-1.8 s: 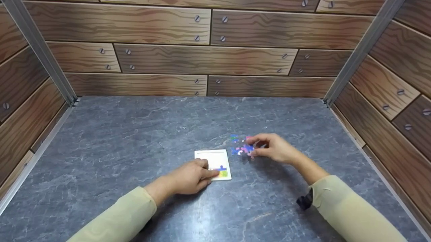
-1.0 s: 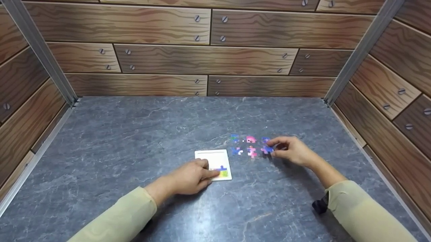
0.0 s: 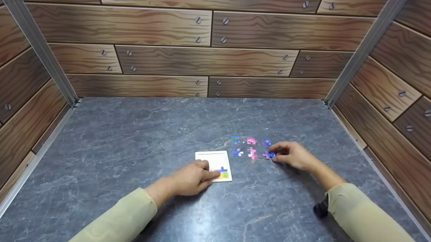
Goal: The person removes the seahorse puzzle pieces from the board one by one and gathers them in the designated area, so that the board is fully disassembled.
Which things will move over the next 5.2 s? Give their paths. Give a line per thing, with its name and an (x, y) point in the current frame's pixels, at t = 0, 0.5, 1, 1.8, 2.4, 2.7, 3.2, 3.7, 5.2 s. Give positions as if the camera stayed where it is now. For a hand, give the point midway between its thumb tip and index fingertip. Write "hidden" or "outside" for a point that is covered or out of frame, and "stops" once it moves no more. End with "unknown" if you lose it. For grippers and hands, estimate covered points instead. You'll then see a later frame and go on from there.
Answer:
left hand: (223, 179) (223, 179) (223, 179) (224, 179) (221, 178) (214, 174) (208, 173) (208, 173) (222, 193)
right hand: (275, 157) (275, 157) (275, 157) (275, 157) (271, 152) (259, 155) (232, 162) (216, 170) (214, 173)

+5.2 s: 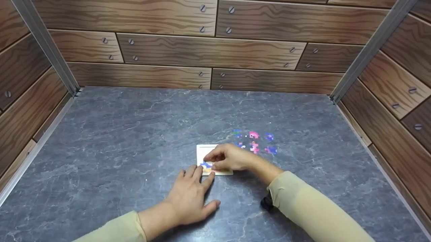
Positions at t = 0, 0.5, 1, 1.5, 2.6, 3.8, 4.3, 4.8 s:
yellow, white and blue corner puzzle piece: (205, 167) (206, 167) (206, 167) (206, 167) (205, 165) (207, 161) (218, 155) (234, 153)
right hand: (215, 166) (215, 166) (215, 166) (215, 166) (215, 166) (215, 161) (227, 156) (242, 152)

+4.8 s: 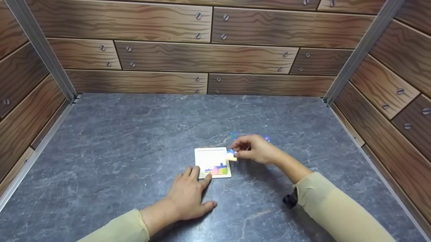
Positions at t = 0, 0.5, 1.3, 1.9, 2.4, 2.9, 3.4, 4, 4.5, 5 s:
yellow, white and blue corner puzzle piece: (232, 155) (240, 157) (240, 162) (241, 163) (241, 163) (239, 164) (238, 165) (238, 166) hidden hidden
left hand: (221, 189) (221, 189) (220, 187) (214, 180) (210, 181) stops
right hand: (239, 155) (247, 156) (248, 161) (248, 163) (248, 163) (247, 163) (246, 164) (240, 161) (223, 164) (221, 169)

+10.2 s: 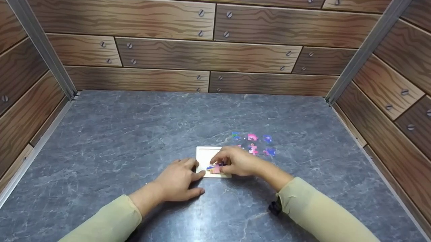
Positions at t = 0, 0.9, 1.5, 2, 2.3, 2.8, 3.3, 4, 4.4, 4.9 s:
pink and orange edge puzzle piece: (215, 169) (234, 160) (248, 160) (255, 163) stops
right hand: (222, 168) (241, 161) (255, 161) (262, 164) (263, 166) (264, 165) (264, 165) (264, 164) (261, 161) (243, 159)

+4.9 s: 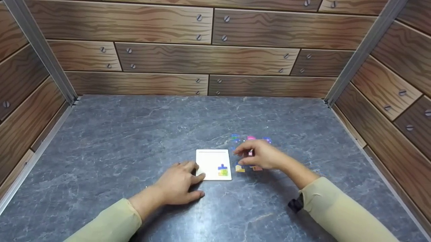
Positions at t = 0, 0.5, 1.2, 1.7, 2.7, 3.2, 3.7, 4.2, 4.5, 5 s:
green, yellow and blue corner puzzle piece: (223, 171) (223, 171) (223, 171) (222, 171) (222, 171) (232, 167) (232, 166) (234, 168) (243, 164) (260, 162)
right hand: (242, 161) (230, 167) (228, 172) (227, 173) (227, 174) (235, 169) (236, 167) (239, 169) (248, 165) (264, 164)

